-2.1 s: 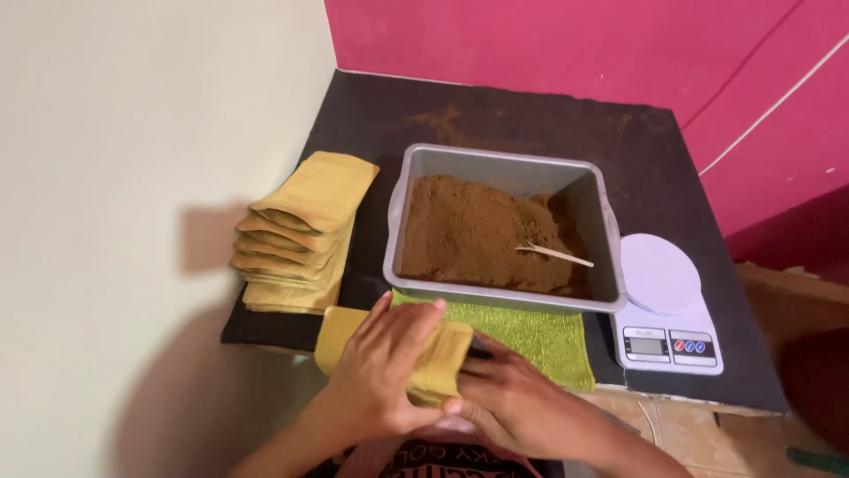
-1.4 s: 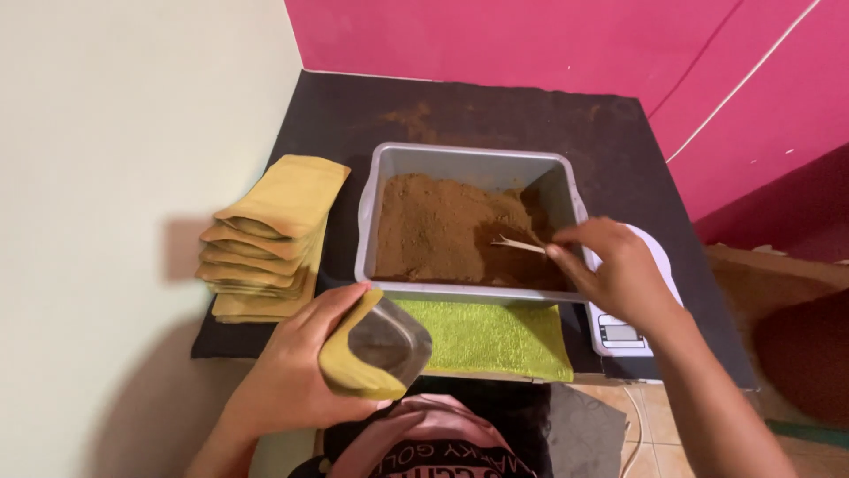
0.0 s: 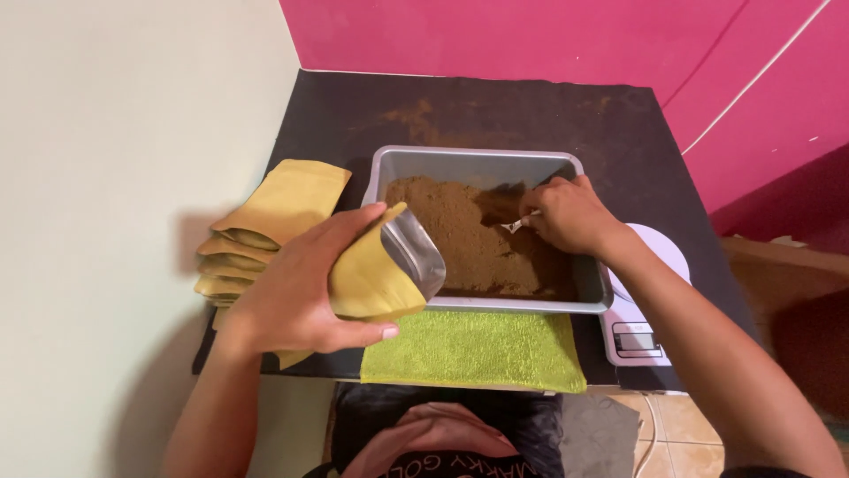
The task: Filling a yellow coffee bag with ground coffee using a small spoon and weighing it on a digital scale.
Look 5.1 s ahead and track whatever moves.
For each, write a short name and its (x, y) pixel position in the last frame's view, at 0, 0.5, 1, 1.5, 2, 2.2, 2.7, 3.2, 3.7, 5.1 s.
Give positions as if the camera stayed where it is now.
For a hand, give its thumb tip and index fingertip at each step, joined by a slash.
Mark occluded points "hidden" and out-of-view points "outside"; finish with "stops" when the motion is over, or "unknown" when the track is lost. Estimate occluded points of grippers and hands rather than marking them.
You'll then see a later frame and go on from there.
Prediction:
yellow foil-lined coffee bag: (375, 270) (386, 232) (412, 221) (427, 220) (431, 285) (431, 322) (419, 318) (406, 316) (408, 311) (417, 296)
small white plastic spoon: (521, 222) (513, 224) (519, 223) (541, 181) (503, 249) (485, 282) (502, 255) (524, 252) (529, 247) (534, 237)
left hand: (384, 334)/(379, 212) (396, 284)/(388, 168) (417, 274)/(426, 166) (431, 269)/(434, 168) (437, 338)/(439, 219) (438, 376)/(433, 251) (434, 367)/(416, 255) (421, 362)/(396, 260) (423, 360)/(394, 254) (427, 340)/(409, 238)
right hand: (530, 219)/(529, 221) (527, 222)/(516, 179) (534, 224)/(524, 216) (569, 181)/(557, 173) (489, 274)/(488, 266) (512, 273)/(492, 268) (527, 260)/(524, 246) (534, 248)/(537, 251) (538, 248)/(528, 214) (550, 237)/(539, 231)

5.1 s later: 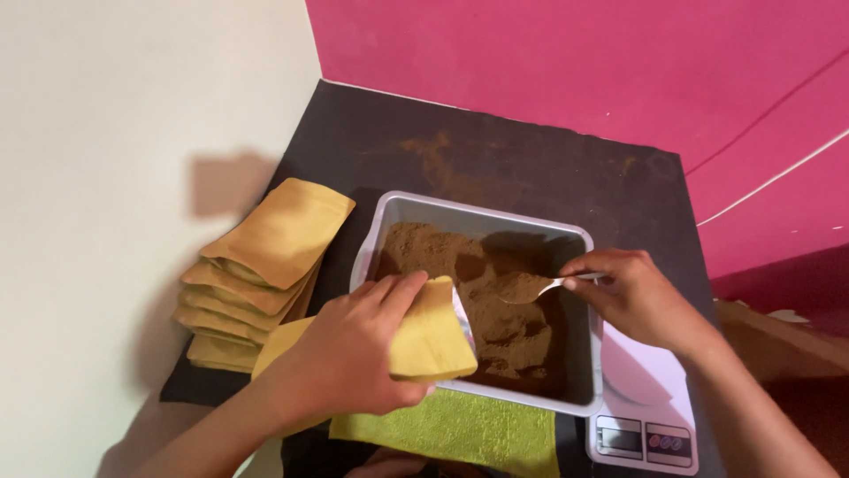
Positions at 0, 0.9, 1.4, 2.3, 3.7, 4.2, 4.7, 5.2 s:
yellow foil-lined coffee bag: (419, 335) (413, 349) (413, 361) (416, 342) (411, 343) (408, 337) stops
small white plastic spoon: (553, 283) (456, 327) (548, 286) (530, 289) (490, 295) (518, 297) (532, 286) (544, 279)
left hand: (423, 381)/(421, 273) (429, 397)/(413, 276) (415, 422)/(395, 288) (424, 395)/(398, 268) (423, 388)/(390, 273) (419, 388)/(385, 273) (423, 385)/(389, 269) (424, 383)/(392, 270)
right hand: (570, 287)/(560, 277) (479, 328)/(462, 324) (568, 283)/(565, 279) (547, 294)/(542, 281) (531, 285)/(520, 292) (520, 302)/(520, 294) (544, 292)/(541, 283) (563, 283)/(558, 270)

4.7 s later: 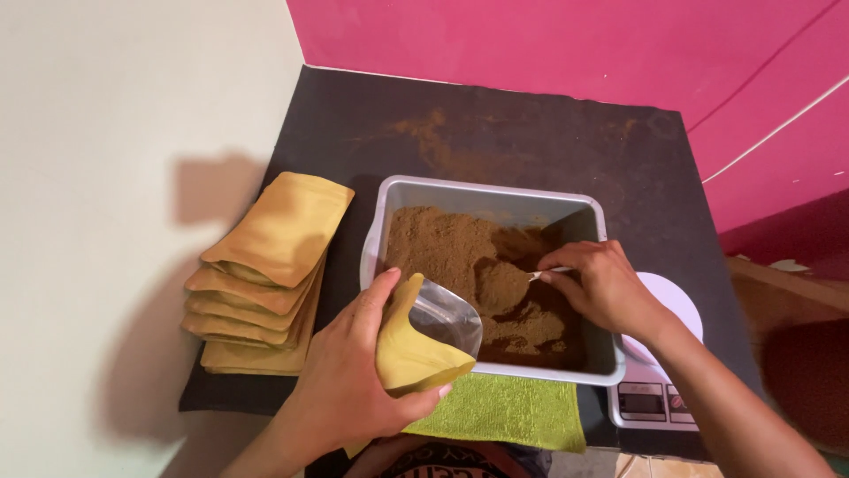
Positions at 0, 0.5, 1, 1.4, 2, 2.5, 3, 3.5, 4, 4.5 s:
small white plastic spoon: (536, 275) (548, 267) (535, 262) (446, 320) (523, 285) (536, 272) (545, 266) (553, 249) (434, 322) (557, 263)
right hand: (548, 280)/(545, 271) (567, 270)/(561, 257) (557, 264)/(543, 258) (475, 327)/(454, 313) (527, 287)/(525, 283) (552, 274)/(546, 265) (563, 270)/(557, 254) (581, 255)/(566, 243) (467, 327)/(445, 311) (583, 261)/(585, 262)

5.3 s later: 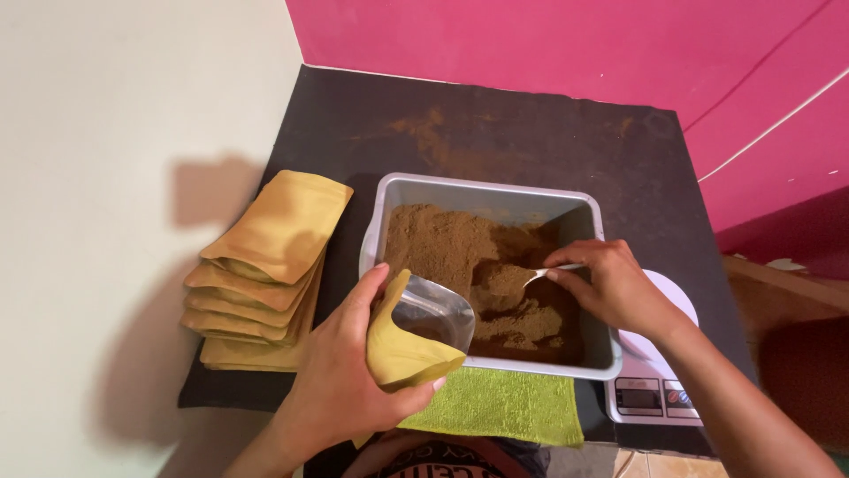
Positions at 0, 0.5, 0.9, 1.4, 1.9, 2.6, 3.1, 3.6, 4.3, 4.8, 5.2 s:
small white plastic spoon: (539, 274) (563, 251) (487, 281) (549, 224) (526, 285) (534, 267) (545, 237) (452, 311) (515, 287) (538, 263) (537, 261)
right hand: (556, 277)/(549, 266) (583, 258)/(576, 244) (509, 282)/(494, 285) (593, 220)/(584, 216) (537, 286)/(526, 271) (552, 269)/(546, 259) (571, 244)/(558, 234) (473, 307)/(461, 303) (522, 293)/(521, 286) (555, 267)/(547, 250) (557, 264)/(551, 246)

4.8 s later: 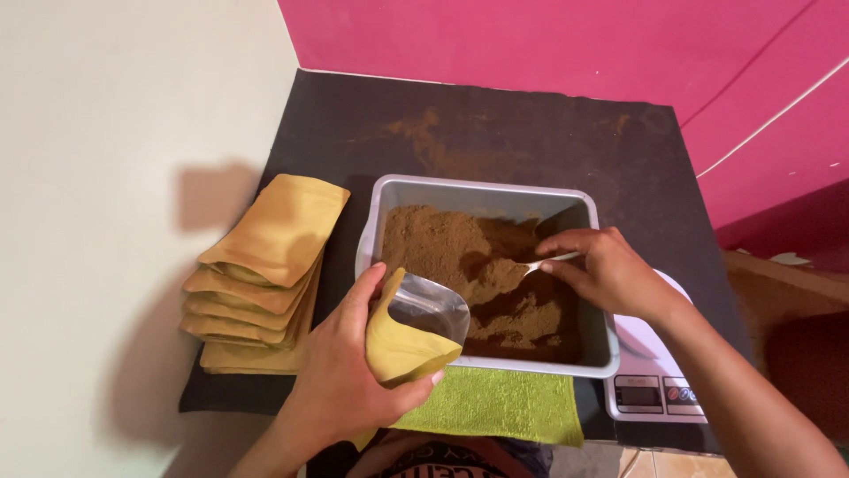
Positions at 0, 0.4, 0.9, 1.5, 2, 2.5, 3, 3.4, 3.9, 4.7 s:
yellow foil-lined coffee bag: (413, 331) (410, 331) (412, 337) (409, 336) (409, 333) (408, 333) (410, 338) (403, 342) (387, 354) (435, 407)
small white plastic spoon: (533, 266) (532, 264) (542, 242) (433, 311) (524, 277) (524, 274) (526, 237) (422, 325) (528, 273) (519, 259)
left hand: (431, 374)/(377, 269) (428, 372)/(376, 269) (430, 377)/(379, 274) (428, 377)/(374, 272) (427, 379)/(374, 273) (425, 378)/(372, 272) (428, 378)/(374, 275) (426, 380)/(373, 276) (410, 388)/(350, 294) (467, 422)/(352, 395)
right hand: (550, 269)/(542, 252) (552, 265)/(545, 248) (564, 246)/(553, 238) (464, 310)/(450, 300) (531, 277)/(541, 270) (543, 277)/(534, 263) (553, 244)/(540, 218) (462, 326)/(439, 316) (546, 270)/(542, 253) (451, 411)/(458, 410)

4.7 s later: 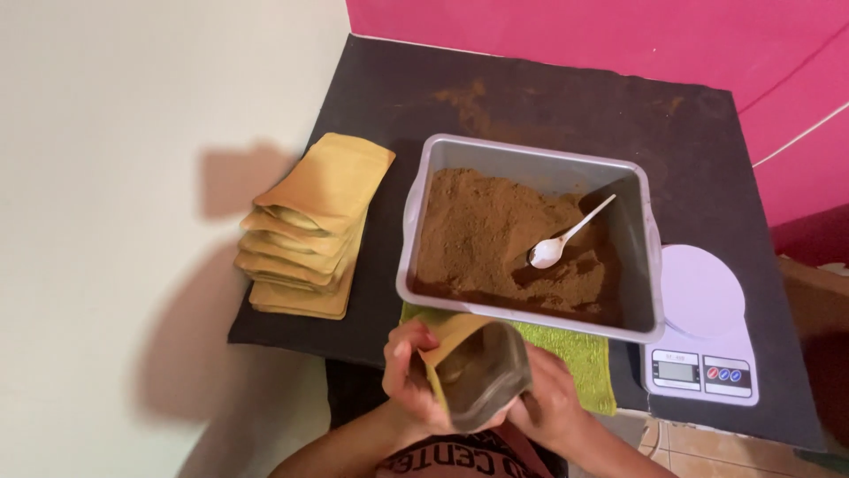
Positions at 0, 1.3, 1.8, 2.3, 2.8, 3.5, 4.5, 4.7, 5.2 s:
yellow foil-lined coffee bag: (474, 372) (400, 340) (401, 325) (427, 316) (444, 303) (458, 303) (416, 347) (421, 341) (412, 360)
small white plastic spoon: (566, 236) (566, 236) (554, 242) (551, 249) (578, 253) (494, 261) (558, 245) stops
gray plastic tub of ground coffee: (532, 235) (532, 235) (532, 235) (532, 235) (532, 235) (532, 235) (532, 235) (548, 228) (541, 228)
left hand: (507, 387)/(402, 346) (480, 360)/(329, 307) (450, 340)/(331, 308) (432, 361)/(391, 271) (437, 353)/(421, 247) (451, 346)/(436, 245) (434, 350)/(396, 308) (460, 337)/(386, 309) (454, 356)/(371, 324)
right hand: (485, 380)/(493, 379) (475, 366)/(474, 375) (588, 206)/(590, 209) (598, 221)/(603, 227) (603, 258)/(590, 254) (561, 259)/(513, 246) (560, 329)/(571, 287) (544, 331)/(549, 301) (537, 307)/(549, 292)

